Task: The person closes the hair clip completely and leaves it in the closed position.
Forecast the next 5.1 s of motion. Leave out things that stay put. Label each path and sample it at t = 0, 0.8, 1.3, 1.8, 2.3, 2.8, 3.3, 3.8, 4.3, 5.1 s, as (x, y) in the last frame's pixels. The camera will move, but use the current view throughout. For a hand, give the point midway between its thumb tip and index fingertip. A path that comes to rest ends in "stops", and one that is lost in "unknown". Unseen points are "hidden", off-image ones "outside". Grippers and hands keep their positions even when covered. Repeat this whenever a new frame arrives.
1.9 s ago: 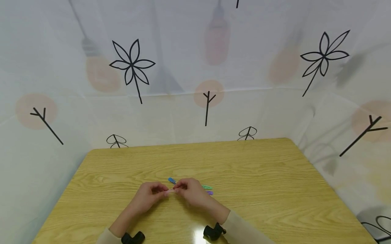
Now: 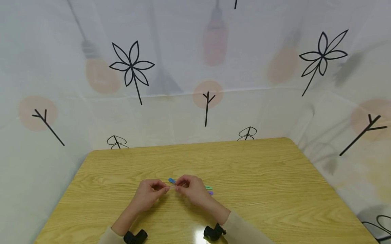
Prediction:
pink snap hair clip: (172, 187) (172, 188) (172, 189) (172, 189) (173, 190) (173, 191) (173, 194) (174, 193) (178, 190) (187, 186)
left hand: (174, 190) (174, 190) (174, 190) (174, 190) (175, 192) (176, 194) (176, 196) (177, 194) (180, 191) (190, 188)
right hand: (180, 188) (179, 189) (180, 191) (181, 191) (182, 191) (183, 192) (183, 194) (183, 193) (189, 190) (196, 186)

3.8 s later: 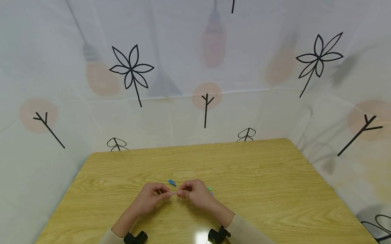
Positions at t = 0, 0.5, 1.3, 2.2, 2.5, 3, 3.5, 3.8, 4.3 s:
pink snap hair clip: (174, 194) (178, 191) (186, 187) (199, 181) (201, 181) (204, 183) stops
left hand: (177, 195) (180, 192) (189, 189) (201, 182) (203, 181) (206, 183) stops
right hand: (183, 194) (188, 191) (195, 187) (208, 181) (211, 181) (212, 184) stops

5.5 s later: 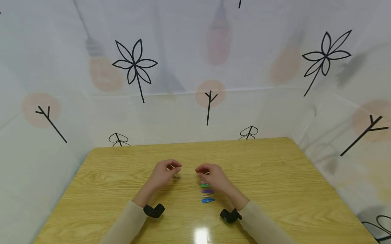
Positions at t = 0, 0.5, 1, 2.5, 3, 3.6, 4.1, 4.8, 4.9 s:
left hand: (186, 168) (178, 171) (177, 175) (179, 179) (179, 178) (179, 175) stops
right hand: (202, 173) (190, 176) (185, 179) (184, 178) (184, 178) (185, 175) stops

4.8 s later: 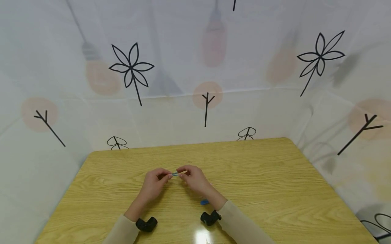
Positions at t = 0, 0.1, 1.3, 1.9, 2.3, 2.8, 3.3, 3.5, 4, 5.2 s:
blue snap hair clip: (175, 174) (175, 174) (176, 177) (176, 178) (176, 179) (177, 179) (179, 179) (181, 178) (189, 177) (205, 176)
left hand: (177, 176) (177, 176) (178, 178) (179, 180) (179, 181) (180, 181) (182, 181) (183, 180) (192, 179) (207, 176)
right hand: (183, 173) (183, 174) (185, 178) (185, 179) (185, 179) (185, 179) (188, 178) (189, 178) (198, 177) (214, 176)

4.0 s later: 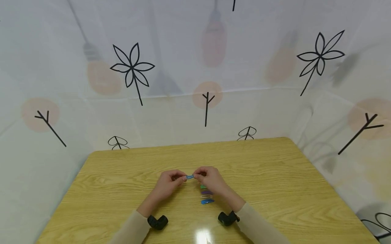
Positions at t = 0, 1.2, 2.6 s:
blue snap hair clip: (189, 177) (205, 176) (206, 178)
left hand: (192, 179) (207, 175) (207, 177)
right hand: (199, 177) (214, 176) (215, 178)

